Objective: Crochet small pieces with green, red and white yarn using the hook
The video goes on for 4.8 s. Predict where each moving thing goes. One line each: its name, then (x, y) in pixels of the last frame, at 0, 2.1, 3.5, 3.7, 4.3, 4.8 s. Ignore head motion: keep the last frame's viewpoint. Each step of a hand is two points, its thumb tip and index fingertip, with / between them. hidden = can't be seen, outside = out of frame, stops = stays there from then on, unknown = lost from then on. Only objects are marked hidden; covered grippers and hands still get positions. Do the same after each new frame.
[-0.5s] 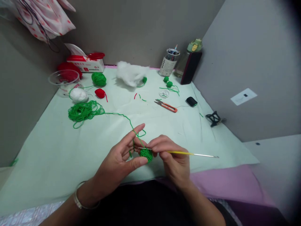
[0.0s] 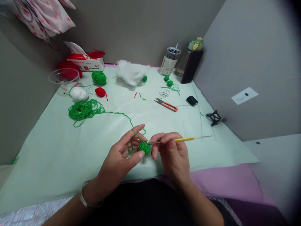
yellow-handled crochet hook: (181, 140) hidden (182, 144) (184, 144) (186, 147) (185, 147)
small green crocheted piece: (144, 148) (145, 155) (146, 148) (144, 147) (142, 147) (141, 148)
left hand: (145, 150)/(144, 126) (146, 147)/(153, 134) (148, 146)/(150, 138) (147, 143)/(147, 139) (145, 139)/(147, 139) (143, 137)/(147, 140)

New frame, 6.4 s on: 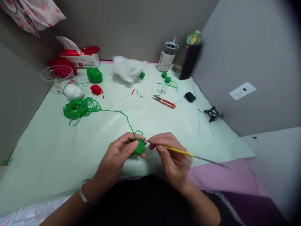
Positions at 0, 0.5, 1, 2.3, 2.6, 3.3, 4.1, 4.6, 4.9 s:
yellow-handled crochet hook: (180, 152) (178, 160) (182, 147) (172, 142) (160, 173) (171, 145) (151, 167) (169, 157) (170, 140)
left hand: (140, 140)/(144, 141) (142, 143)/(142, 140) (141, 140)/(145, 137) (146, 150)/(140, 121) (146, 142)/(139, 122) (144, 142)/(142, 124) (142, 137)/(143, 124) (142, 135)/(143, 123) (144, 139)/(141, 119)
right hand: (157, 145)/(149, 144) (155, 147)/(147, 145) (161, 139)/(155, 138) (154, 144)/(149, 142) (148, 151)/(142, 142) (148, 142)/(140, 138) (145, 147)/(134, 141) (151, 142)/(142, 139) (153, 137)/(145, 137)

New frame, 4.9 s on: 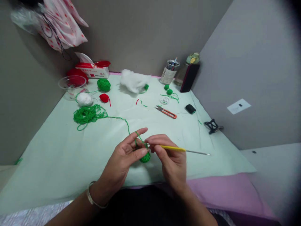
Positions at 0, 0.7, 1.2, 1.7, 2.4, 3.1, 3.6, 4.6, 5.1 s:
yellow-handled crochet hook: (173, 148) (160, 165) (175, 146) (176, 150) (155, 169) (149, 113) (126, 92) (142, 105) (156, 124)
small green crocheted piece: (145, 156) (144, 156) (146, 158) (140, 154) (139, 156) (120, 129) (114, 109) (124, 118) (134, 128)
orange thread snips: (166, 112) (166, 112) (166, 112) (166, 112) (166, 112) (165, 109) (162, 103) (144, 146) (144, 146)
left hand: (149, 146)/(146, 127) (147, 141)/(141, 124) (152, 145)/(149, 129) (147, 139)/(142, 123) (148, 139)/(146, 126) (126, 111)/(123, 112) (112, 90)/(110, 95) (127, 106)/(125, 105) (145, 120)/(140, 120)
right hand: (157, 145)/(150, 144) (153, 147)/(145, 144) (154, 142)/(147, 141) (156, 144)/(150, 141) (149, 149)/(142, 141) (163, 116)/(159, 112) (168, 105)/(161, 105) (136, 136)/(132, 122) (150, 112)/(142, 107)

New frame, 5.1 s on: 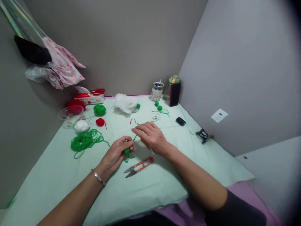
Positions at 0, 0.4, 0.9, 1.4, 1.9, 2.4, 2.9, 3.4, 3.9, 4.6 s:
yellow-handled crochet hook: (147, 143) (153, 127) (148, 139) (149, 133) (153, 129) (153, 129) (154, 128) (150, 130) (149, 133) (153, 133)
small green crocheted piece: (127, 151) (127, 154) (123, 148) (118, 147) (122, 139) (124, 139) (125, 139) (130, 139) (125, 139) (130, 138)
left hand: (136, 141)/(132, 141) (137, 143)/(138, 142) (134, 146)/(135, 146) (127, 134)/(132, 137) (126, 133)/(130, 135) (133, 138)/(133, 136) (131, 135)/(131, 141) (133, 137)/(134, 135) (132, 137)/(130, 134) (132, 137)/(130, 134)
right hand: (141, 132)/(133, 129) (146, 123)/(140, 123) (135, 142)/(137, 147) (137, 135)/(139, 140) (141, 128)/(142, 133) (141, 127)/(142, 132) (142, 127)/(144, 132) (140, 132)/(142, 136) (139, 136)/(142, 140) (144, 137)/(142, 141)

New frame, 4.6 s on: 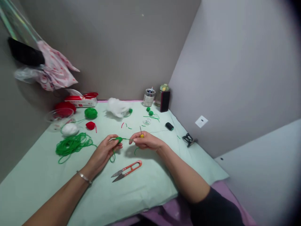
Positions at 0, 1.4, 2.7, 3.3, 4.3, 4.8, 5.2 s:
yellow-handled crochet hook: (142, 136) (164, 115) (131, 124) (128, 131) (138, 132) (125, 121) (123, 125)
small green crocheted piece: (119, 139) (160, 122) (163, 124) stops
small red yarn ball: (90, 126) (90, 126) (90, 126) (90, 126) (90, 126) (90, 126) (98, 128)
left hand: (122, 139)/(120, 137) (123, 143)/(124, 143) (126, 151)/(127, 151) (127, 152)/(128, 152) (125, 149)/(126, 149) (124, 148)/(125, 148) (120, 142)/(120, 143)
right hand: (133, 140)/(131, 143) (158, 116)/(160, 113) (126, 129)/(127, 125) (126, 136)/(126, 131) (135, 136)/(136, 131) (120, 127)/(121, 122) unknown

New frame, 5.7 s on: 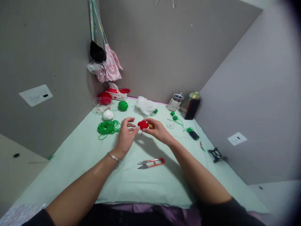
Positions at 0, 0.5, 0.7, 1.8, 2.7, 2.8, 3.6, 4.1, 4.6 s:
yellow-handled crochet hook: (150, 126) (157, 133) (156, 132) (160, 134) (155, 140) (153, 142) (154, 133) (153, 131) (156, 133)
small red yarn ball: (143, 125) (152, 132) (152, 132) (159, 129) (154, 134) (153, 136) (153, 133) stops
left hand: (140, 127)/(136, 121) (145, 131)/(141, 132) (143, 130)/(141, 128) (144, 131)/(144, 130) (148, 137)/(149, 136) (151, 138)/(153, 138) (147, 133)/(146, 131) stops
right hand: (142, 128)/(141, 122) (148, 135)/(147, 130) (149, 134)/(146, 130) (155, 127)/(156, 130) (150, 129)/(149, 134) (148, 128)/(146, 133) (151, 128)/(150, 133) (149, 129)/(147, 132) (148, 133)/(148, 133)

